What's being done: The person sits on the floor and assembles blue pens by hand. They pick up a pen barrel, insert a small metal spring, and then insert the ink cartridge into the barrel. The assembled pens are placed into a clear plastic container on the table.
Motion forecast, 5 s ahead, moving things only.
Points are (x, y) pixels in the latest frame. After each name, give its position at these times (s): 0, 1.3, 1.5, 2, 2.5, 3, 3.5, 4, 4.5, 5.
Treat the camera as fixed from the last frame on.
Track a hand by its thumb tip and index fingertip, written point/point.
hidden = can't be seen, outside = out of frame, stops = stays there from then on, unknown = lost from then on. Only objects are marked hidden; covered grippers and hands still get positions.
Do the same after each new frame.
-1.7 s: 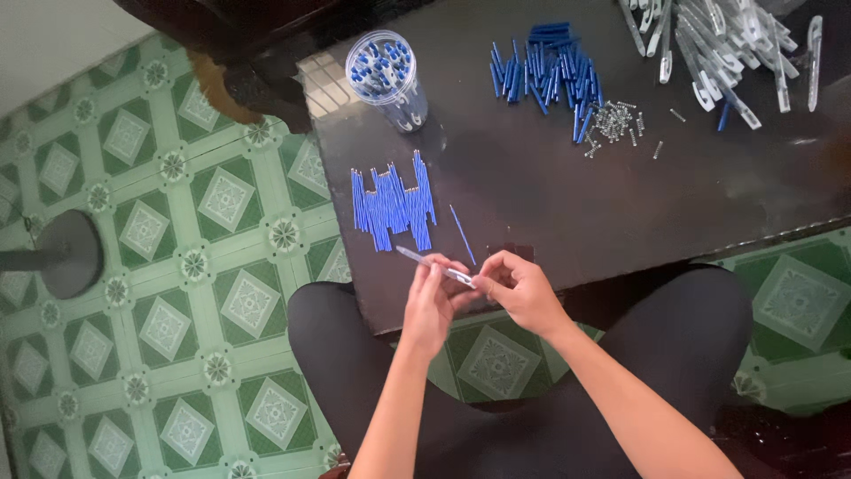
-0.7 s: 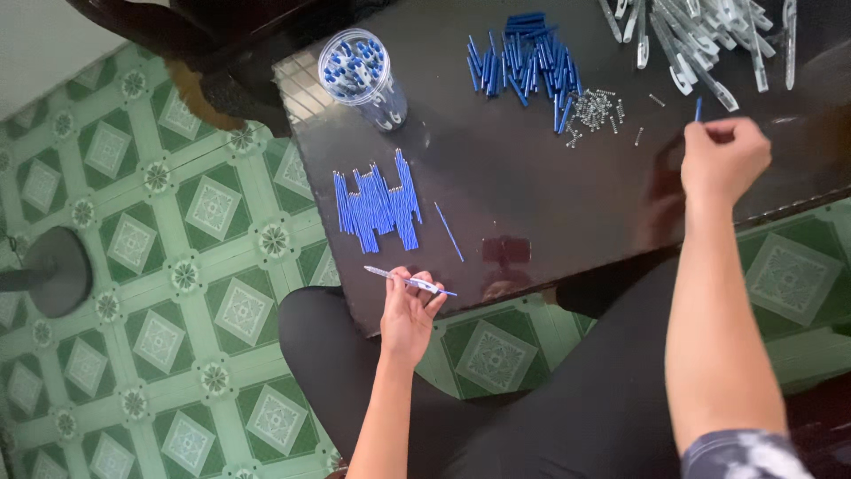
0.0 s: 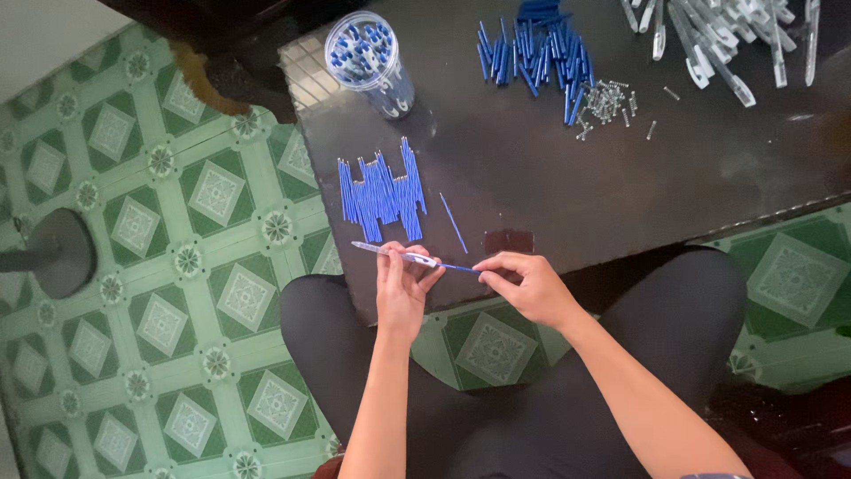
clear pen barrel: (395, 253) (426, 255) (439, 259) (415, 219) (329, 65) hidden hidden hidden hidden hidden
clear pen barrel: (727, 77) (727, 77) (727, 77) (727, 77) (727, 77) (727, 77) (442, 254) (398, 265) (443, 259) (425, 258)
thin blue ink cartridge: (453, 224) (453, 224) (453, 224) (453, 224) (453, 224) (453, 224) (453, 224) (445, 213) (495, 249) (473, 249)
left hand: (389, 252)/(400, 253) (429, 254)/(437, 255) (443, 257)/(451, 258) (428, 235)/(428, 208) (347, 69)/(333, 57) (421, 200)/(412, 180) (457, 251)/(462, 237) (396, 262)/(416, 265) (486, 269)/(465, 271) (466, 269)/(436, 277)
right hand: (486, 277)/(474, 273) (484, 278)/(473, 269) (480, 280)/(477, 263) (493, 258)/(490, 249) (499, 253)/(492, 254) (731, 94)/(744, 84) (494, 260)/(496, 265) (455, 224)/(462, 224) (494, 258)/(491, 235) (635, 144)/(640, 139)

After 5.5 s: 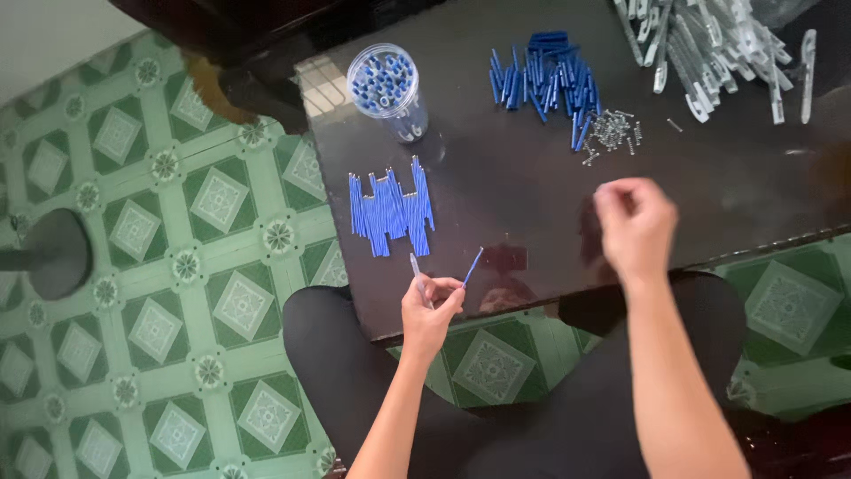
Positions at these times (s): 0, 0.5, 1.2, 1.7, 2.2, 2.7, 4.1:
clear pen barrel: (422, 282) (424, 280) (421, 279) (404, 256) (414, 259) (432, 271) (393, 272)
thin blue ink cartridge: (469, 273) (476, 274) (472, 279) (467, 312) (453, 304) (460, 283) (428, 275)
small metal spring: (570, 208) (492, 254) hidden hidden hidden hidden hidden
left hand: (461, 291)/(433, 297) (463, 292)/(436, 297) (464, 289)/(435, 298) (408, 252)/(418, 257) (410, 249)/(423, 235) (440, 272)/(450, 259) (407, 274)/(404, 270)
right hand: (601, 195)/(602, 189) (505, 244)/(501, 235) (476, 277)/(473, 264) (465, 310)/(455, 310) (462, 315)/(453, 316) (472, 287)/(476, 279) (484, 290)/(479, 279)

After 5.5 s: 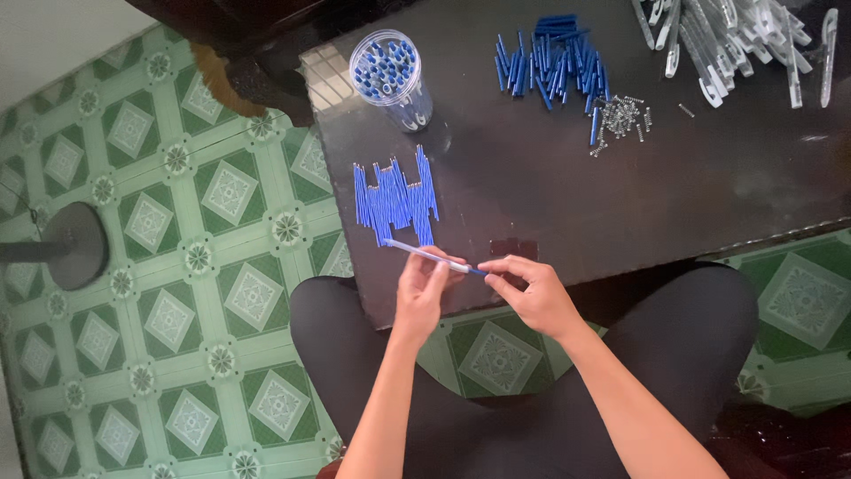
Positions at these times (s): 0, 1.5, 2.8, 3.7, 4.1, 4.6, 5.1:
clear pen barrel: (425, 254) (443, 257) (347, 40) hidden hidden hidden hidden
clear pen barrel: (701, 73) (701, 73) (701, 73) (510, 206) (398, 268) (401, 277) (476, 273)
thin blue ink cartridge: hidden hidden hidden hidden hidden (485, 223) (487, 269)
dark blue pen plunger: (477, 271) (483, 275) outside hidden hidden hidden hidden
left hand: (443, 263)/(444, 255) (447, 262)/(455, 251) (339, 9)/(336, 46) (471, 240)/(476, 223) (385, 259)/(406, 259) (393, 266)/(410, 262) (483, 278)/(477, 261)
right hand: (488, 281)/(481, 272) (485, 280)/(486, 272) (592, 193)/(587, 195) (532, 246)/(538, 251) (434, 216)/(434, 204) (489, 238)/(489, 232) (496, 288)/(488, 277)

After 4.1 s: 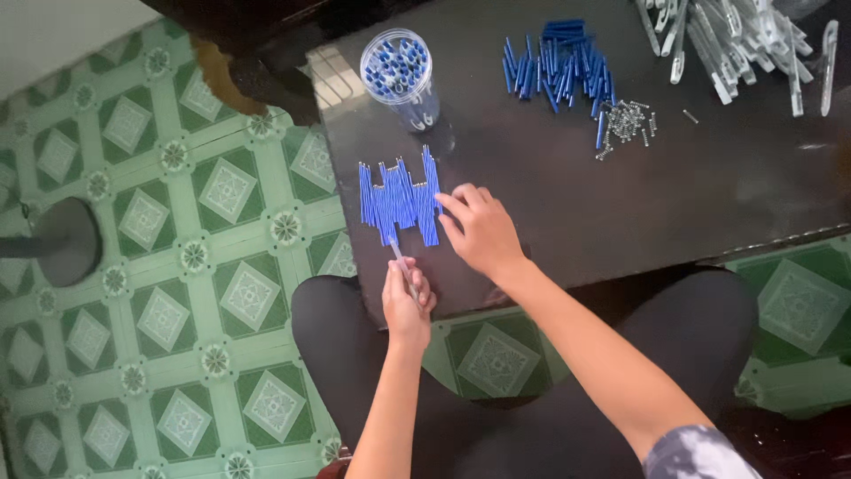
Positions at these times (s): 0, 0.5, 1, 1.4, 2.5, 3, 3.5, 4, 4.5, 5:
clear pen barrel: (404, 270) (407, 279) (484, 276) (475, 267) (485, 281) (483, 277) (482, 272) (433, 253) (444, 255) (451, 270)
thin blue ink cartridge: hidden (492, 226) (494, 272) (483, 287) (480, 292) (478, 294) (485, 282) (486, 319) (493, 318) (495, 297)
small metal spring: hidden hidden hidden hidden (501, 254) (492, 266) (481, 279) (472, 291) hidden hidden
left hand: (391, 260)/(412, 260) (398, 268)/(415, 264) (490, 280)/(484, 264) (485, 272)/(473, 261) (490, 292)/(484, 283) (490, 290)/(482, 278) (489, 287)/(473, 270) (423, 244)/(433, 244) (439, 249)/(443, 247) (450, 268)/(447, 263)
right hand: (442, 218)/(441, 206) (495, 241)/(496, 235) (503, 291)/(495, 280) (556, 218)/(555, 213) (510, 261)/(508, 251) (492, 280)/(490, 269) (490, 280)/(488, 279) (479, 307)/(478, 302) (482, 306)/(479, 299) (502, 261)/(492, 272)

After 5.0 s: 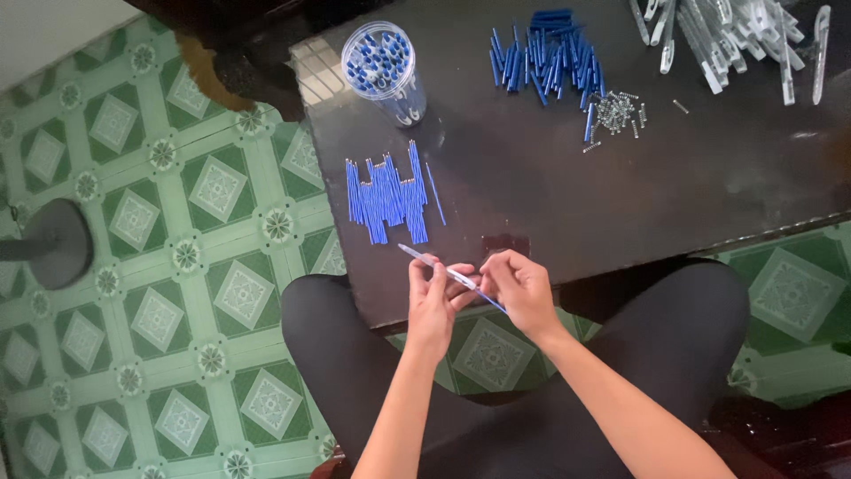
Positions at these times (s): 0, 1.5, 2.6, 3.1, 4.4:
clear pen barrel: (437, 267) (395, 267) (432, 266) (438, 269) (328, 47)
thin blue ink cartridge: (483, 294) (435, 278) hidden hidden hidden
dark blue pen plunger: (589, 122) (573, 134) (472, 283) hidden hidden
left hand: (438, 265)/(435, 260) (392, 266)/(392, 263) (437, 264)/(431, 262) (445, 265)/(445, 265) (323, 28)/(318, 37)
right hand: (490, 257)/(480, 269) (569, 153)/(572, 160) (473, 289)/(472, 290) (467, 300)/(472, 298) (487, 267)/(487, 271)

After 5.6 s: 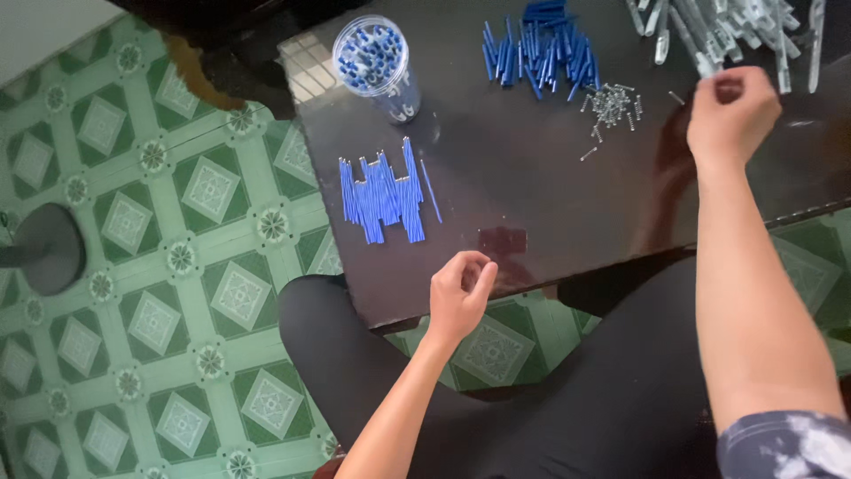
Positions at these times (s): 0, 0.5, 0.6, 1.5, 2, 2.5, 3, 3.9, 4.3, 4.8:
clear pen barrel: (693, 48) (407, 249) (399, 256) (436, 251) (441, 255) (434, 255) (431, 257) (393, 250) (418, 259) (384, 246)
thin blue ink cartridge: (431, 190) (431, 190) (431, 190) (463, 253) (473, 258) (469, 256) (462, 256) (464, 280) (476, 284) (449, 267)
small metal spring: (588, 153) (588, 153) (588, 153) (585, 159) (494, 246) (490, 244) hidden hidden hidden hidden
left hand: (494, 266)/(489, 264) (408, 246)/(423, 241) (399, 250)/(412, 245) (465, 257)/(460, 255) (469, 265)/(464, 262) (466, 266)/(460, 264) (468, 258)/(463, 256) (429, 248)/(436, 230) (454, 258)/(461, 253) (417, 248)/(424, 243)
right hand: (712, 82)/(715, 80) (438, 257)/(441, 254) (432, 213)/(434, 209) (582, 166)/(577, 157) (502, 236)/(501, 234) (503, 237)/(500, 236) (470, 251)/(467, 248) (469, 281)/(464, 282) (480, 263)/(473, 267) (518, 129)/(516, 133)

